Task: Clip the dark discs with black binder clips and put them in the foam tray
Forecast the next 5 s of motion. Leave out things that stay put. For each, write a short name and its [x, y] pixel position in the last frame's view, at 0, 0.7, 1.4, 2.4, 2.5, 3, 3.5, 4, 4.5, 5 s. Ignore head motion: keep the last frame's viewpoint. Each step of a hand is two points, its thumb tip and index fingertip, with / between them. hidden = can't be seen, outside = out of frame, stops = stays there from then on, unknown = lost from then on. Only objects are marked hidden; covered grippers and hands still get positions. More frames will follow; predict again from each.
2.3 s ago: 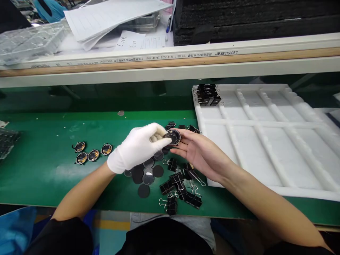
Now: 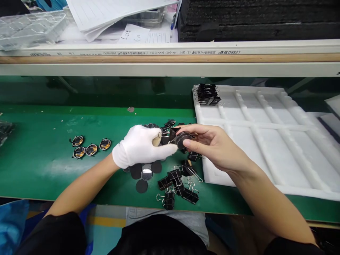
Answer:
round metal watch case: [184, 140] [193, 132] [188, 136] [199, 129] [191, 130] [184, 141] [185, 144] [194, 124] [190, 125] [190, 141]
dark round disc: [184, 142] [193, 132] [188, 136] [200, 130] [192, 132] [185, 142] [186, 146] [194, 124] [190, 126] [190, 142]
black binder clip: [167, 137] [177, 138] [178, 137] [208, 116] [201, 123] [192, 132] [188, 137] [206, 117] [200, 120] [205, 141]
black binder clip: hidden hidden hidden [177, 131] [173, 122] [178, 134] [174, 139] [178, 128] [180, 128] [179, 140]
left hand: [171, 145]/[150, 145] [172, 146]/[156, 154] [175, 142]/[166, 154] [172, 128]/[174, 129] [167, 121]/[166, 123] [168, 128]/[166, 134] [174, 145]/[156, 146] [172, 136]/[163, 146] [174, 137]/[163, 145] [177, 131]/[178, 142]
right hand: [181, 140]/[176, 134] [191, 133]/[186, 125] [185, 137]/[182, 130] [197, 129]/[199, 123] [189, 135]/[190, 124] [183, 149]/[179, 132] [179, 154]/[176, 139] [192, 120]/[194, 121] [186, 126]/[191, 123] [194, 144]/[195, 128]

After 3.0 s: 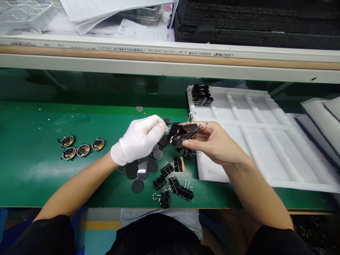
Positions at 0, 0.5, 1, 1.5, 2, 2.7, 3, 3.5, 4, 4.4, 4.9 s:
round metal watch case: [182, 139] [183, 142] [191, 122] [187, 124] [187, 139] [211, 104] [202, 105] hidden hidden hidden hidden
dark round disc: [182, 140] [183, 144] [191, 122] [187, 125] [187, 140] [211, 105] [202, 106] hidden hidden hidden hidden
black binder clip: [190, 130] [185, 135] [203, 115] [197, 118] [202, 139] [219, 103] [208, 104] hidden hidden hidden hidden
black binder clip: [175, 132] [171, 138] [175, 127] [177, 127] [177, 138] [204, 104] [197, 105] hidden hidden hidden hidden
round metal watch case: [98, 145] [98, 145] [98, 145] [98, 145] [98, 145] [98, 145] [98, 145] [98, 145] [98, 145] [99, 143] [107, 139]
left hand: [166, 127]/[163, 133] [170, 143]/[152, 145] [170, 134]/[160, 145] [171, 135]/[160, 144] [175, 129]/[175, 140] [166, 131]/[167, 122] [161, 127]/[163, 121] [146, 132]/[144, 126] [99, 136]/[97, 125] [104, 148]/[101, 139] [116, 141]/[112, 142]
right hand: [180, 147]/[176, 131] [177, 152]/[173, 137] [190, 119]/[191, 119] [184, 124]/[187, 122] [191, 142]/[192, 126] [206, 107]/[208, 106] [203, 106]/[206, 101] [187, 127]/[189, 125] [178, 142]/[181, 144] [177, 147]/[178, 146] [171, 151]/[167, 146]

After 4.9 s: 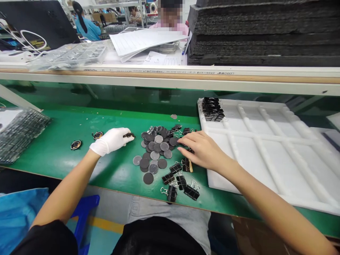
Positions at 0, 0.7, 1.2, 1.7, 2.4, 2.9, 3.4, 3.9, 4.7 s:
round metal watch case: [129, 135] [190, 129] [187, 124] [184, 126] [184, 125] [207, 114] [206, 123] [196, 134] [204, 120]
dark round disc: hidden hidden hidden [175, 129] [183, 128] [208, 115] [208, 124] [197, 136] [206, 121]
black binder clip with yellow tape: [187, 165] [187, 165] [187, 165] [187, 165] [187, 165] [187, 165] [189, 133] [193, 125] [189, 124]
left hand: [135, 137]/[131, 138] [169, 131]/[162, 132] [166, 148]/[162, 142] [173, 129]/[169, 135] [182, 128]/[175, 119] [189, 145]/[172, 147] [182, 128]/[175, 138] [177, 125]/[166, 136] [178, 132]/[164, 136]
right hand: [180, 148]/[177, 144] [193, 127]/[191, 124] [189, 123]/[188, 118] [190, 124]/[188, 120] [184, 124]/[182, 120] [204, 114]/[205, 109] [202, 122]/[200, 118] [192, 138]/[191, 133] [201, 122]/[201, 118]

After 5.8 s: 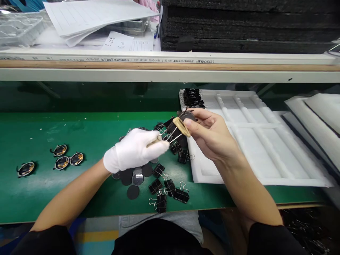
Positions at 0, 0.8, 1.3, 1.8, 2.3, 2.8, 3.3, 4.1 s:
round metal watch case: [188, 120] [184, 127] [173, 144] [185, 131] [194, 150] [204, 116] [209, 109] [186, 149]
dark round disc: [188, 121] [185, 127] [174, 144] [186, 132] [195, 150] [205, 117] [209, 110] hidden
black binder clip with yellow tape: [178, 129] [187, 137] [177, 148] [190, 136] [204, 146] [203, 129] [210, 120] [184, 156]
black binder clip: [159, 171] [159, 125] [163, 130] [162, 130] [185, 154] [206, 103] [213, 97] [186, 138]
black binder clip: [169, 188] [169, 188] [169, 188] [169, 188] [169, 188] [168, 178] [168, 170] hidden
left hand: [166, 142]/[151, 151] [151, 124]/[146, 141] [162, 135]/[138, 146] [160, 135]/[139, 146] [176, 158]/[152, 162] [175, 199]/[161, 185] [170, 164]/[160, 163] [169, 152]/[170, 154]
right hand: [184, 119]/[185, 115] [180, 127]/[174, 123] [168, 146]/[165, 141] [180, 136]/[177, 131] [193, 157]/[183, 141] [200, 113]/[201, 103] [206, 108]/[208, 98] [185, 142]/[181, 141]

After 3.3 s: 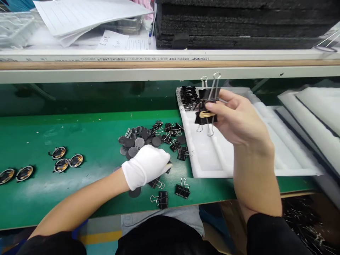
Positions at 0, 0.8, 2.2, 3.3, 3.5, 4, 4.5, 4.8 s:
round metal watch case: [205, 106] [184, 146] [196, 112] hidden hidden hidden hidden hidden
black binder clip with yellow tape: [206, 117] [185, 152] hidden hidden hidden hidden hidden hidden
black binder clip: [209, 94] [184, 135] hidden hidden hidden hidden hidden hidden
round metal watch case: [76, 161] [76, 161] [76, 161] [76, 161] [90, 164] [96, 157] [133, 150] [115, 143]
left hand: [169, 162]/[160, 161] [168, 150]/[170, 152] [131, 133]/[128, 122] [101, 165]/[94, 146] [105, 162]/[101, 151] [113, 150]/[105, 144] [152, 141]/[141, 129] [147, 141]/[137, 130]
right hand: [202, 105]/[204, 96] [183, 139]/[179, 139] [199, 114]/[201, 102] [187, 170]/[178, 160] [189, 199]/[179, 177] [184, 187]/[181, 172] [148, 174]/[151, 164] [162, 137]/[165, 145]

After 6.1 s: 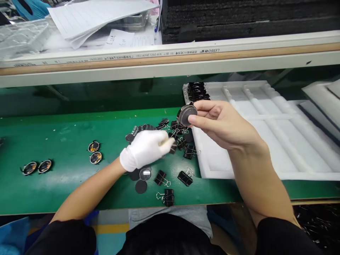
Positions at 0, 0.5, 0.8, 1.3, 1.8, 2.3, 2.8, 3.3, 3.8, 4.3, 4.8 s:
black binder clip: [173, 147] [168, 122] [168, 127] [169, 129] [162, 130] [176, 137] [183, 109] [192, 107] [181, 119] [186, 129] [193, 105]
round metal watch case: [187, 115] [174, 126] [175, 135] [175, 139] [182, 124] [186, 129] [194, 113] [181, 118] [171, 128] [176, 139] [181, 112]
dark round disc: [189, 116] [175, 127] [175, 135] [176, 140] [183, 124] [187, 129] [195, 114] [183, 119] [172, 128] [177, 140] [182, 111]
black binder clip: [185, 178] [185, 178] [185, 178] [185, 178] [185, 178] [185, 178] [185, 178] [183, 166] [166, 121] [171, 126] [167, 121]
left hand: [171, 140]/[159, 148] [157, 122]/[151, 146] [167, 138]/[149, 151] [164, 140]/[149, 150] [157, 137]/[140, 146] [168, 146]/[149, 151] [177, 155]/[167, 158] [184, 162]/[177, 164] [157, 115]/[157, 124] [168, 135]/[153, 147] [160, 127]/[153, 143]
right hand: [184, 120]/[183, 116] [173, 130]/[168, 125] [173, 141]/[170, 134] [174, 147]/[170, 139] [181, 127]/[178, 123] [185, 133]/[177, 124] [189, 117]/[187, 106] [182, 117]/[184, 111] [169, 129]/[170, 121] [175, 145]/[181, 130] [177, 109]/[184, 110]

